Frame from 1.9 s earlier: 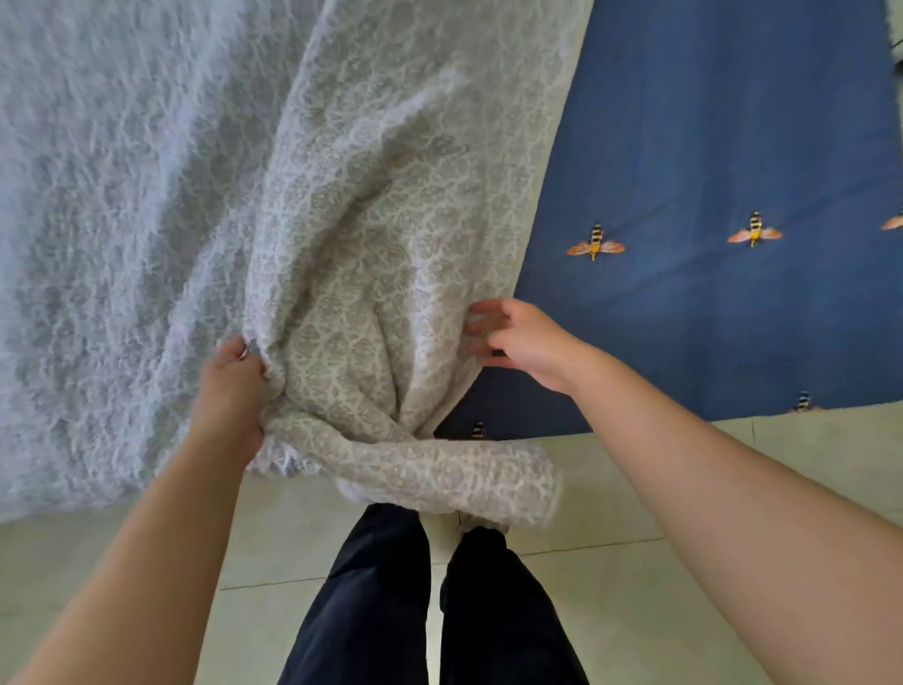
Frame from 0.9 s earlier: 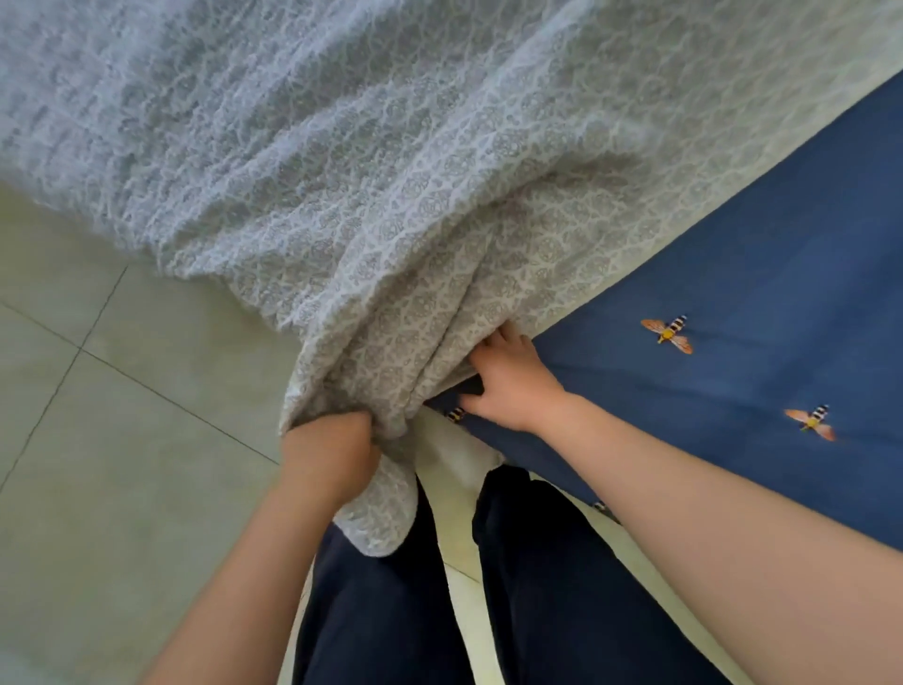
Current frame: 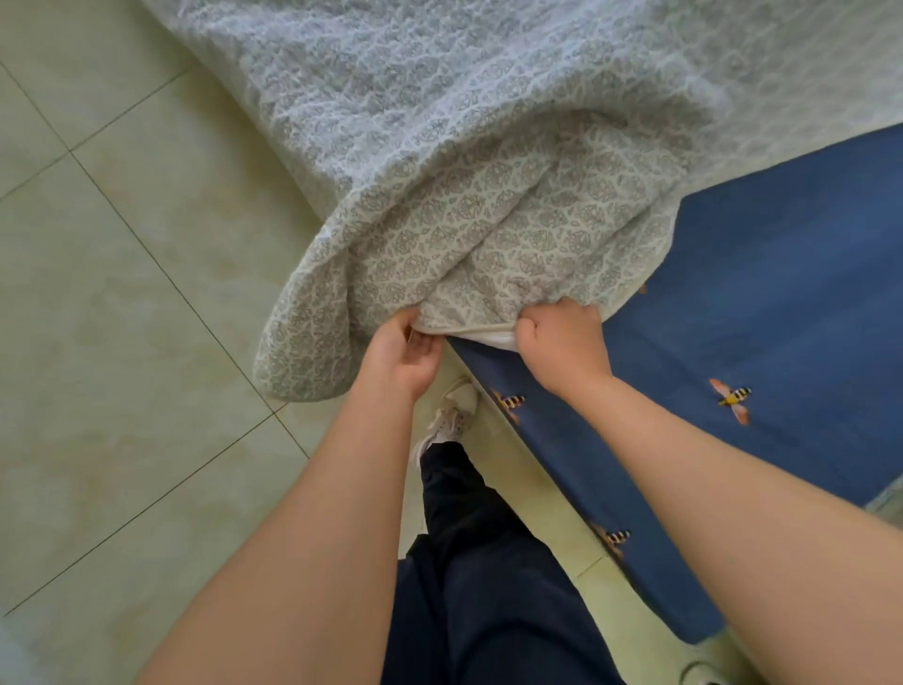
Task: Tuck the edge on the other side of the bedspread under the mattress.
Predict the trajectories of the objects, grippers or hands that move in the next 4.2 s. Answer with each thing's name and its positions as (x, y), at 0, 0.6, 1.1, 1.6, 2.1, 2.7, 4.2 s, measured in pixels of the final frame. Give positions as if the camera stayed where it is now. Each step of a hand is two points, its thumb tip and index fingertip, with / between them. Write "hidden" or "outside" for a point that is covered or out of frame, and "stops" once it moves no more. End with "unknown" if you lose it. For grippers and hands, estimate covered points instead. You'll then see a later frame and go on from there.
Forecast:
grey patterned quilted bedspread: (494, 141) (592, 325) (666, 405) (677, 476) (716, 479) (708, 448) (865, 343)
left hand: (428, 304)/(433, 306) (573, 529)/(570, 534) (601, 583)/(607, 582) outside/(690, 680) outside (692, 672)/(662, 656) outside/(902, 438)
right hand: (534, 320)/(534, 346) (710, 492)/(707, 521) (799, 537)/(771, 519) (778, 561)/(764, 568) (851, 613)/(848, 620) (808, 606)/(807, 613) outside

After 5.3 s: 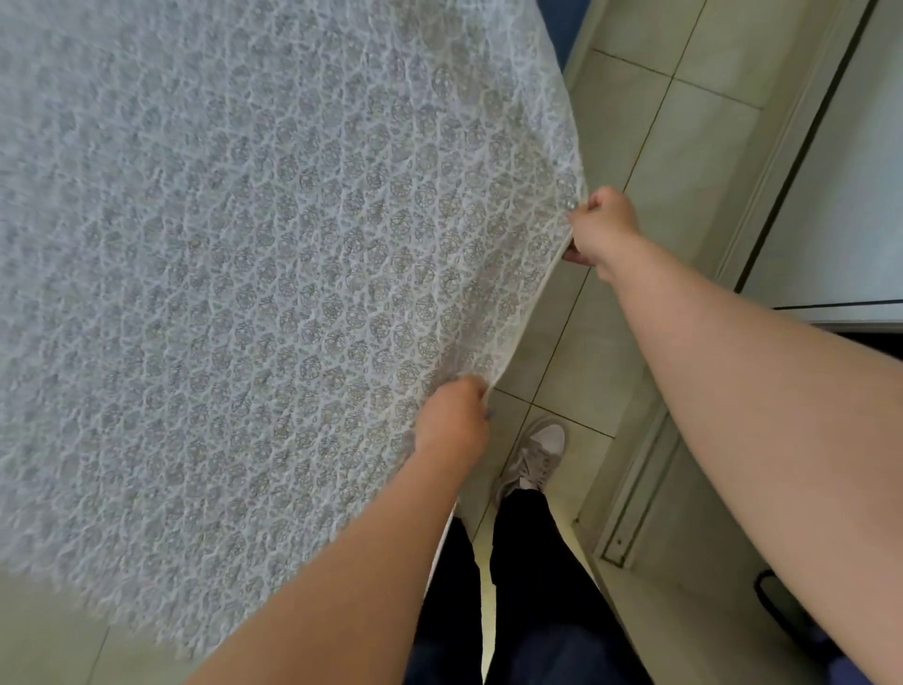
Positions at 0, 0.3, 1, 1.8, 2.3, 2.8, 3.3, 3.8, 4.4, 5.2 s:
grey patterned quilted bedspread: (254, 282) (241, 258) outside outside outside outside outside outside outside outside
left hand: (479, 405)/(481, 406) (487, 391)/(478, 362) (551, 44)/outside outside outside outside outside outside outside outside
right hand: (575, 206)/(582, 211) (543, 202)/(550, 193) outside/(565, 3) outside outside outside outside outside outside outside

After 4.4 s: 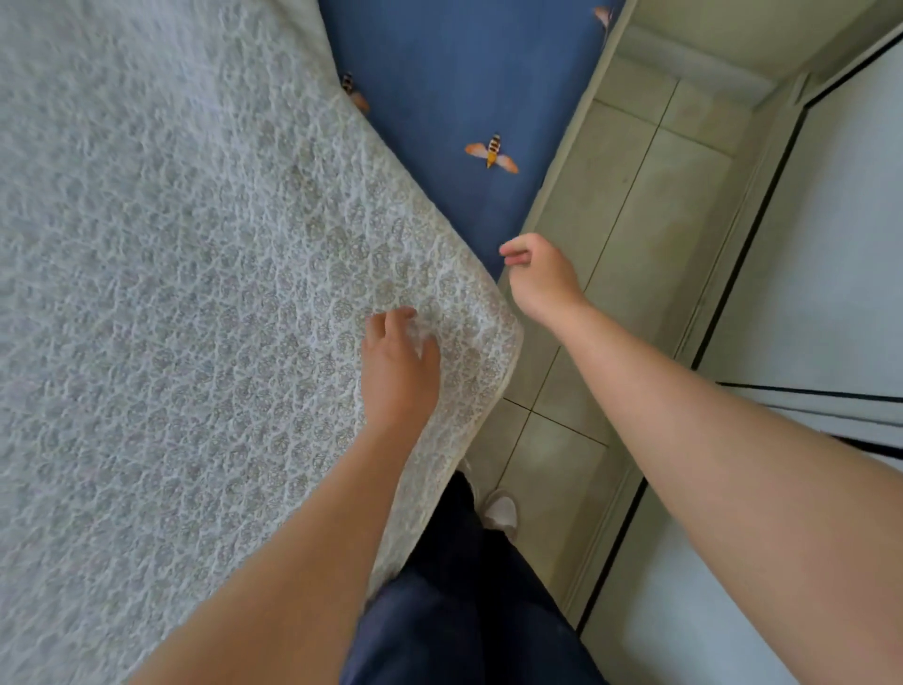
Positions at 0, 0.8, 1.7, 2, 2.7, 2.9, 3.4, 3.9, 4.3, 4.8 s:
grey patterned quilted bedspread: (205, 325) (134, 208) (65, 238) (100, 168) outside outside outside outside outside outside
left hand: (428, 333)/(413, 309) (269, 177)/(264, 165) (235, 221)/(228, 185) (220, 124)/(221, 156) outside outside (616, 89)/(584, 44) (657, 20)/(652, 26) (640, 29)/(633, 33) outside
right hand: (524, 267)/(503, 248) (370, 144)/(352, 136) (244, 157)/(250, 165) (310, 236)/(295, 160) outside outside outside outside outside outside

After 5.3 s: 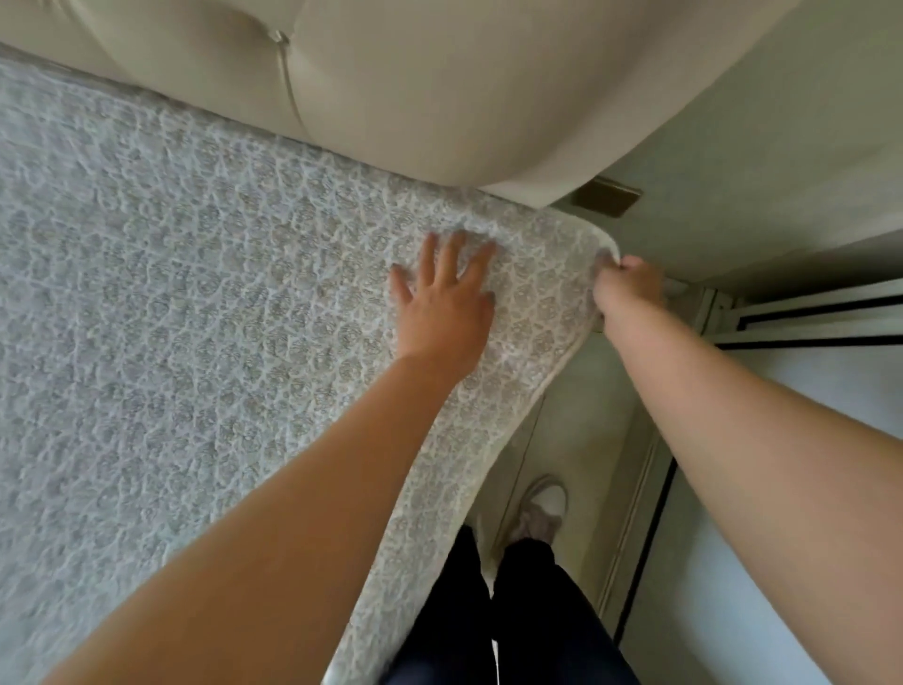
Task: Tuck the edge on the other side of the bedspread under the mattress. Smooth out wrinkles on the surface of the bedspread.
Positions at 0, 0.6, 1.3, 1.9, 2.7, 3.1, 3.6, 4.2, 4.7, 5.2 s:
grey patterned quilted bedspread: (233, 339) (204, 370) (76, 390) (26, 403) (73, 371) (141, 353) (223, 325) (163, 366) outside outside
left hand: (491, 290)/(490, 236) (437, 315)/(438, 286) (207, 325)/(209, 311) (164, 326)/(133, 264) (194, 301)/(157, 246) (322, 296)/(288, 235) (410, 274)/(376, 217) (361, 292)/(347, 247) (90, 410)/(79, 379) outside
right hand: (607, 249)/(598, 264) (487, 270)/(477, 271) (250, 304)/(246, 302) (178, 238)/(143, 193) (284, 198)/(246, 152) (481, 221)/(529, 214) (522, 230)/(511, 255) (381, 278)/(379, 263) (85, 303)/(58, 270) outside

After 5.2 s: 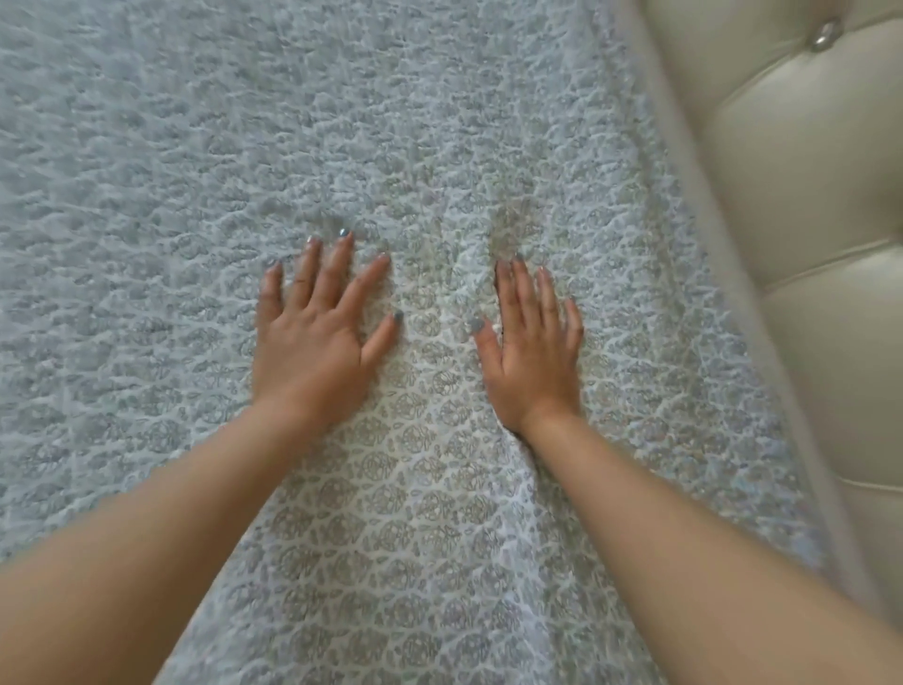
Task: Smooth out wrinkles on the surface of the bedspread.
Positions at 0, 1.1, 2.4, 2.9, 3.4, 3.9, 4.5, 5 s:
grey patterned quilted bedspread: (395, 332) (382, 115) (359, 100) (378, 128) (365, 133) (316, 116) (289, 69) (302, 49)
left hand: (396, 310)/(378, 249) (377, 237)/(365, 182) (370, 235)/(359, 183) (371, 236)/(359, 186) (376, 237)/(363, 185) (375, 247)/(366, 190) (371, 254)/(362, 187) (367, 238)/(364, 162)
right hand: (485, 321)/(509, 264) (549, 107)/(541, 72) (392, 145)/(399, 97) (410, 184)/(407, 134) (412, 160)/(416, 110) (438, 63)/(464, 20) (366, 1)/outside outside

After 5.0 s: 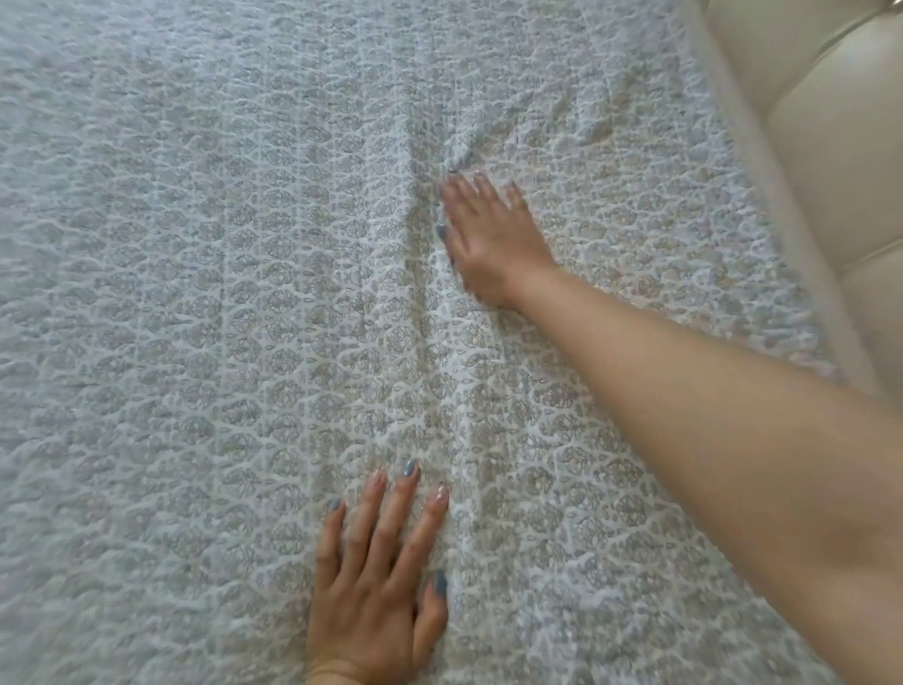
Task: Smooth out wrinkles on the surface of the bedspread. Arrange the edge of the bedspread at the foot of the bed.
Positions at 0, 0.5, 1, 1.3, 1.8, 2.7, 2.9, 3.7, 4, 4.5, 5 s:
grey patterned quilted bedspread: (381, 339) (457, 502) outside outside outside outside stops
left hand: (430, 580)/(436, 484) (431, 567)/(429, 481) (424, 646)/(416, 560) outside outside unknown
right hand: (444, 228)/(444, 180) (720, 340)/(746, 299) outside outside outside unknown

